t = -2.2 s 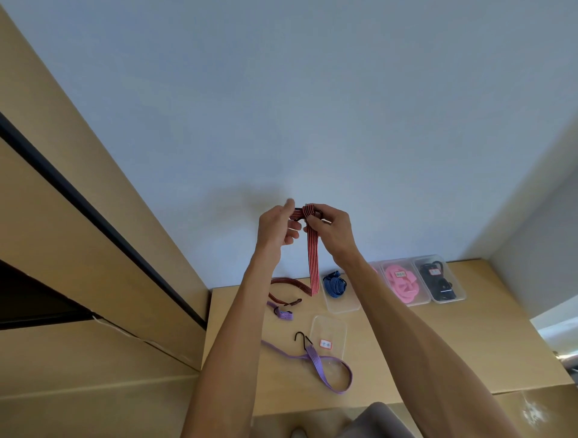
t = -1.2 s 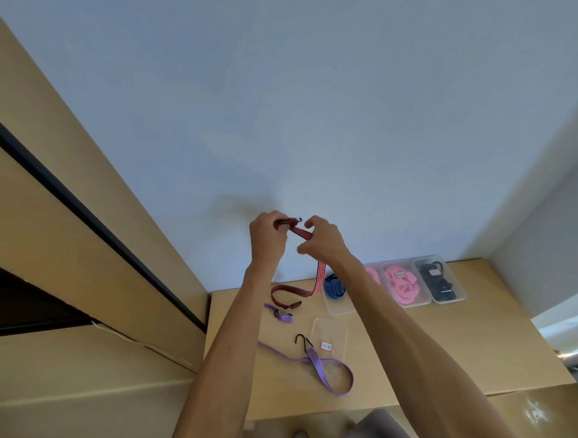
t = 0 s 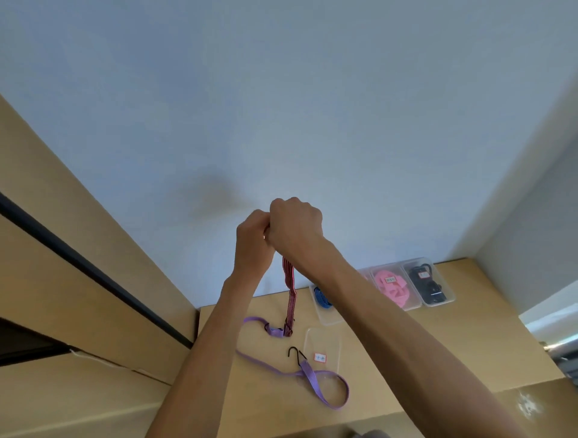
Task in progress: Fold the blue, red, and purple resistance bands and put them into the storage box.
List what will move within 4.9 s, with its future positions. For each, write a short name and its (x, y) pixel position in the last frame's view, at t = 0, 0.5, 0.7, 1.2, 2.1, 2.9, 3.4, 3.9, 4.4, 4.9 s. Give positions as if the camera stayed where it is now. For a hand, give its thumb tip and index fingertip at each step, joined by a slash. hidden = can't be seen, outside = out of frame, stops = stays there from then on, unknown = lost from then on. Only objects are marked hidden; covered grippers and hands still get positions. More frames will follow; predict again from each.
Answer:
red and black striped band with hooks: (288, 266) (298, 260) (283, 234) (289, 232) (283, 243) (269, 202) (284, 232) (291, 220) (279, 217) (289, 214)
left hand: (267, 233)/(273, 236) (280, 258)/(279, 240) (265, 239)/(259, 228) (274, 240)/(276, 239) (267, 245)/(279, 232) (253, 207)/(255, 194) (266, 231)/(276, 221) (283, 224)/(286, 214) (264, 224)/(267, 215) (274, 216)/(277, 217)
right hand: (283, 226)/(283, 223) (293, 242)/(280, 242) (300, 233)/(294, 229) (297, 240)/(287, 241) (291, 229)/(284, 233) (274, 219)/(277, 208) (296, 222)/(283, 221) (293, 220)/(285, 220) (293, 230)/(289, 232) (282, 214)/(287, 208)

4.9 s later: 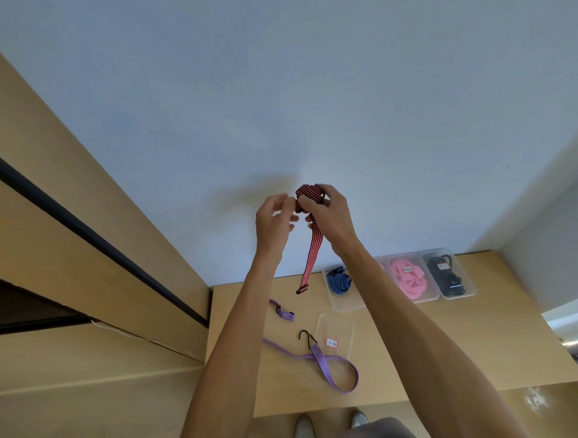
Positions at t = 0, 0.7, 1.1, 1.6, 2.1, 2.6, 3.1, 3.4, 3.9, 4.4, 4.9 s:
red and black striped band with hooks: (310, 199) (312, 212) (310, 215) (314, 208) (313, 215) (311, 223) (317, 221) (311, 226) (314, 243) (323, 255) (348, 272)
left hand: (293, 200)/(297, 202) (296, 205)/(299, 218) (293, 210)/(295, 209) (297, 209)/(304, 217) (298, 216)/(298, 208) (297, 224)/(303, 228) (307, 228)/(300, 211) (297, 235)/(304, 216) (301, 249)/(312, 237) (314, 259)/(315, 251) (351, 280)/(348, 279)
right hand: (302, 199)/(307, 192) (305, 205)/(302, 204) (299, 202)/(308, 216) (304, 216)/(309, 196) (306, 212)/(307, 219) (303, 230)/(305, 216) (314, 223)/(318, 226) (313, 242)/(320, 231) (314, 228)/(305, 226) (330, 245)/(318, 249) (355, 270)/(351, 276)

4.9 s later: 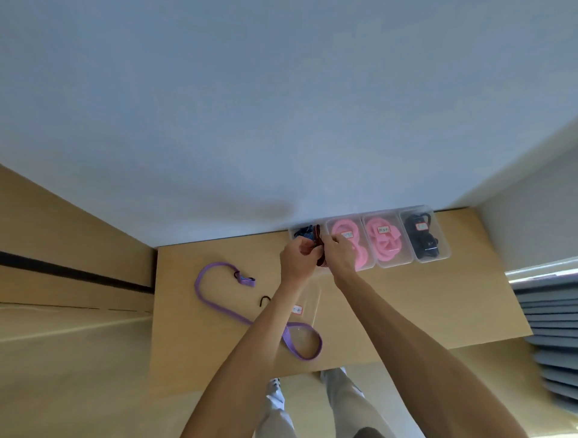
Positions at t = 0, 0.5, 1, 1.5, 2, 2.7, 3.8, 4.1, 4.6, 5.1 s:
red and black striped band with hooks: (318, 242) (314, 258) (314, 260) (308, 261) (312, 261) (312, 268) stops
purple band with hooks: (244, 319) (244, 319) (244, 319) (244, 319) (244, 319) (274, 324) (262, 279) (265, 253) (294, 253) (316, 248)
left hand: (321, 250)/(317, 250) (306, 262)/(307, 260) (305, 268)/(306, 263) (299, 275)/(303, 273) (305, 272)/(310, 269) (251, 305)/(248, 298) (260, 250)/(267, 251) (255, 225)/(254, 226) (278, 255)/(277, 240) (297, 247)/(304, 238)
right hand: (325, 238)/(320, 245) (323, 264)/(320, 249) (331, 267)/(324, 263) (317, 274)/(317, 276) (325, 278)/(322, 276) (301, 301)/(295, 298) (266, 246)/(264, 245) (261, 270)/(265, 245) (302, 257)/(299, 242) (322, 230)/(320, 233)

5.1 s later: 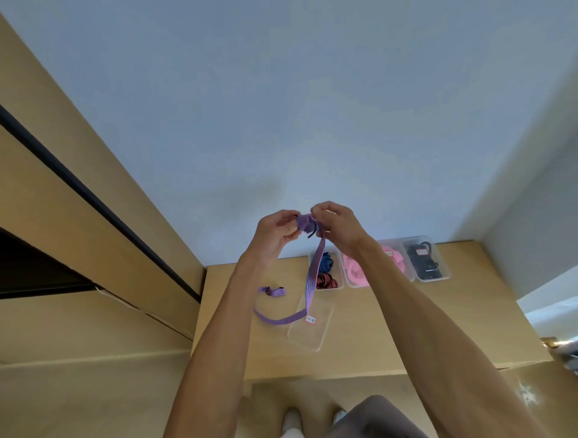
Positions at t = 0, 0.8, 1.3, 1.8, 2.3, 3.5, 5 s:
purple band with hooks: (309, 226) (270, 186) (282, 196) (280, 190) (285, 202) (282, 224) (284, 215)
left hand: (298, 227)/(302, 220) (266, 182)/(263, 169) (273, 186)/(275, 185) (275, 196)/(276, 195) (282, 208)/(284, 218) (271, 219)/(279, 219) (283, 222)/(288, 212)
right hand: (313, 216)/(311, 216) (276, 198)/(273, 185) (290, 198)/(285, 178) (281, 193)/(281, 207) (293, 215)/(285, 206) (280, 207)/(281, 205) (293, 220)/(286, 217)

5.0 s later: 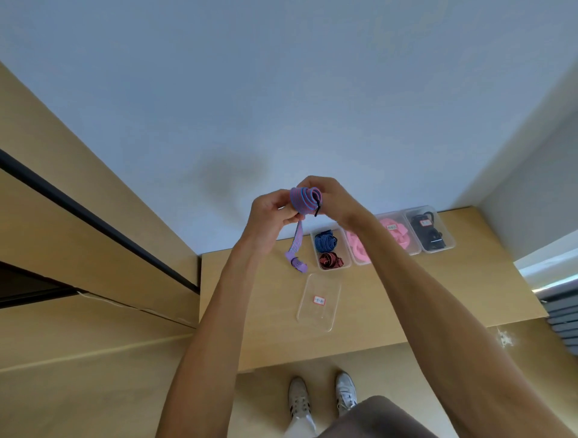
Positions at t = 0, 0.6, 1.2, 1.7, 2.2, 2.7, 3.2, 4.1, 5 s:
purple band with hooks: (304, 201) (279, 212) (297, 210) (280, 203) (284, 213) (288, 196) (289, 192) (290, 200) (291, 190)
left hand: (300, 209)/(306, 197) (261, 210)/(266, 207) (293, 209)/(290, 194) (265, 206)/(268, 199) (266, 218)/(273, 209) (279, 211)/(281, 206) (288, 216)/(281, 210) (288, 206)/(282, 201) (293, 201)/(292, 196)
right hand: (309, 205)/(301, 201) (289, 234)/(284, 223) (299, 205)/(296, 205) (291, 228)/(294, 233) (307, 220)/(306, 222) (299, 208)/(296, 204) (290, 191)/(294, 202) (298, 195)/(299, 185) (301, 193)/(299, 195)

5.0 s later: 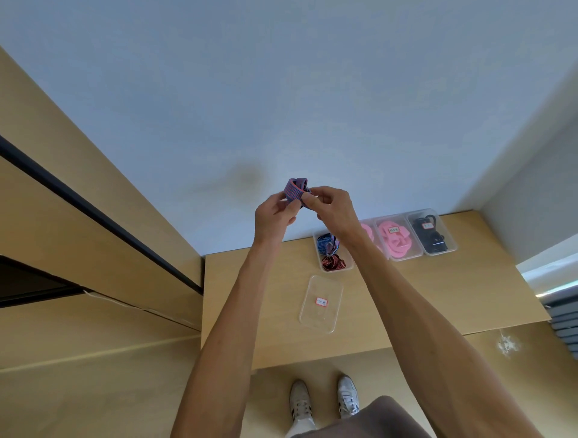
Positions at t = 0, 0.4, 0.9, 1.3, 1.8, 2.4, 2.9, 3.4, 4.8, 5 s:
purple band with hooks: (296, 191) (287, 195) (296, 199) (284, 199) (292, 206) (296, 211) (323, 240) (334, 239) stops
left hand: (298, 202)/(296, 197) (280, 205)/(288, 203) (289, 197)/(291, 198) (277, 200)/(293, 193) (288, 196)/(292, 203) (289, 220)/(294, 217) (322, 243)/(321, 252) (334, 245)/(335, 251) (325, 246)/(326, 247) (327, 246)/(327, 245)
right hand: (306, 194)/(304, 196) (289, 197)/(297, 184) (297, 197)/(300, 198) (296, 196)/(295, 186) (299, 199)/(302, 199) (304, 200)/(297, 207) (326, 237)/(325, 231) (335, 237)/(341, 239) (347, 247)/(341, 248) (345, 245)/(342, 249)

